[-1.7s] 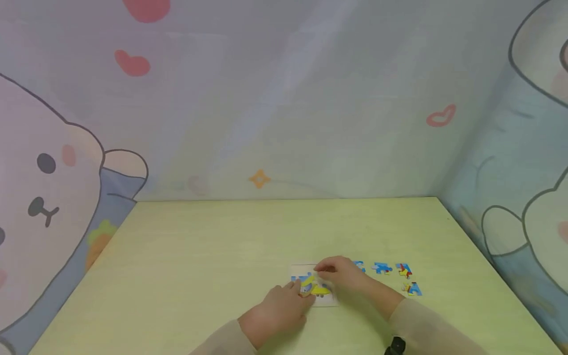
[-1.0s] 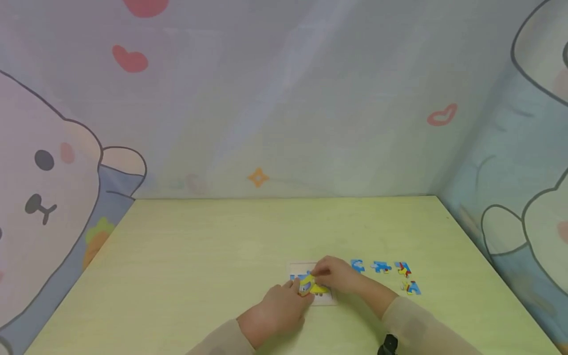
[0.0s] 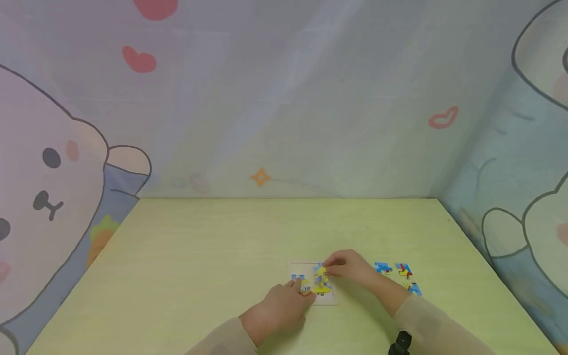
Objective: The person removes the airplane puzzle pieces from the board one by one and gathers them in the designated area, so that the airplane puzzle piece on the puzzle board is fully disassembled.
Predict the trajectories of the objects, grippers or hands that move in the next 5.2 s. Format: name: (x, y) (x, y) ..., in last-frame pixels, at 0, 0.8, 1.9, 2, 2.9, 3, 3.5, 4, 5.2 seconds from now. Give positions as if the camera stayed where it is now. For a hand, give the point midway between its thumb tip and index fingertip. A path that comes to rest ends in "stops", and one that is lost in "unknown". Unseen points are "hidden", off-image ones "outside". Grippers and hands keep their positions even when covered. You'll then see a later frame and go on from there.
yellow and blue center puzzle piece: (320, 274) (343, 276) (382, 285) (385, 286) stops
right hand: (321, 263) (341, 264) (377, 273) (380, 274) (383, 275) (383, 275) (370, 270) (320, 265) (301, 269)

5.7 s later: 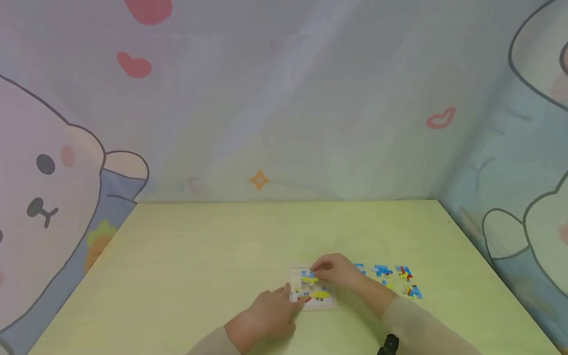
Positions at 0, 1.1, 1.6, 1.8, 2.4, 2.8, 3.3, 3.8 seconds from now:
blue and yellow edge puzzle piece: (310, 278) (355, 282) (363, 288) (363, 288) (364, 289) hidden hidden hidden
right hand: (308, 266) (351, 270) (359, 277) (358, 277) (357, 275) (328, 278) (319, 286) (319, 282)

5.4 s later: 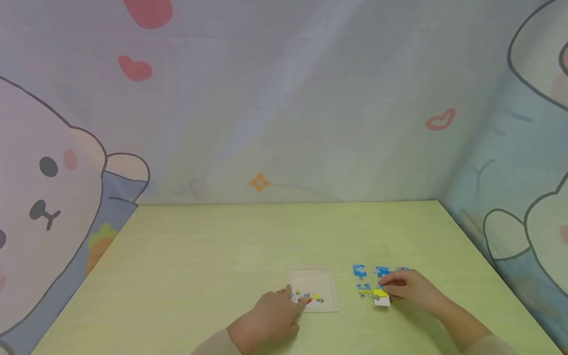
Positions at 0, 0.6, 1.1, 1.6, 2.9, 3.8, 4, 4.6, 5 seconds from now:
yellow and white corner puzzle piece: (381, 297) (399, 302) (417, 310) (425, 314) hidden (424, 314) stops
white and yellow puzzle piece with wheels: (313, 300) (313, 300) (313, 300) (313, 300) (313, 300) (312, 299) (312, 299) (314, 295) (329, 294)
right hand: (372, 281) (388, 286) (405, 292) (411, 297) (353, 286) (314, 291) (313, 289) (316, 282) (330, 281)

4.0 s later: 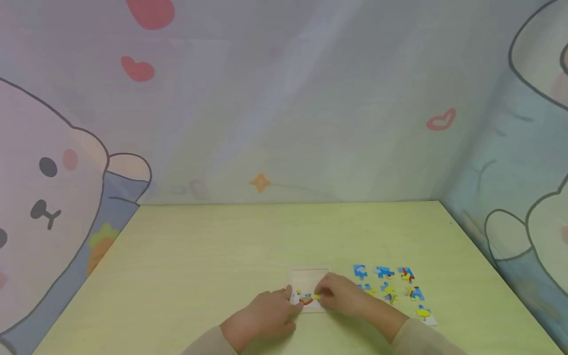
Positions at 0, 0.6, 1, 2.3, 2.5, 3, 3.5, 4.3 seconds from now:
white and yellow puzzle piece with wheels: (313, 300) (315, 295) (330, 294) (390, 308) (393, 311) stops
right hand: (314, 289) (317, 282) (331, 281) (385, 294) (387, 296) (388, 298) (353, 287) (301, 291)

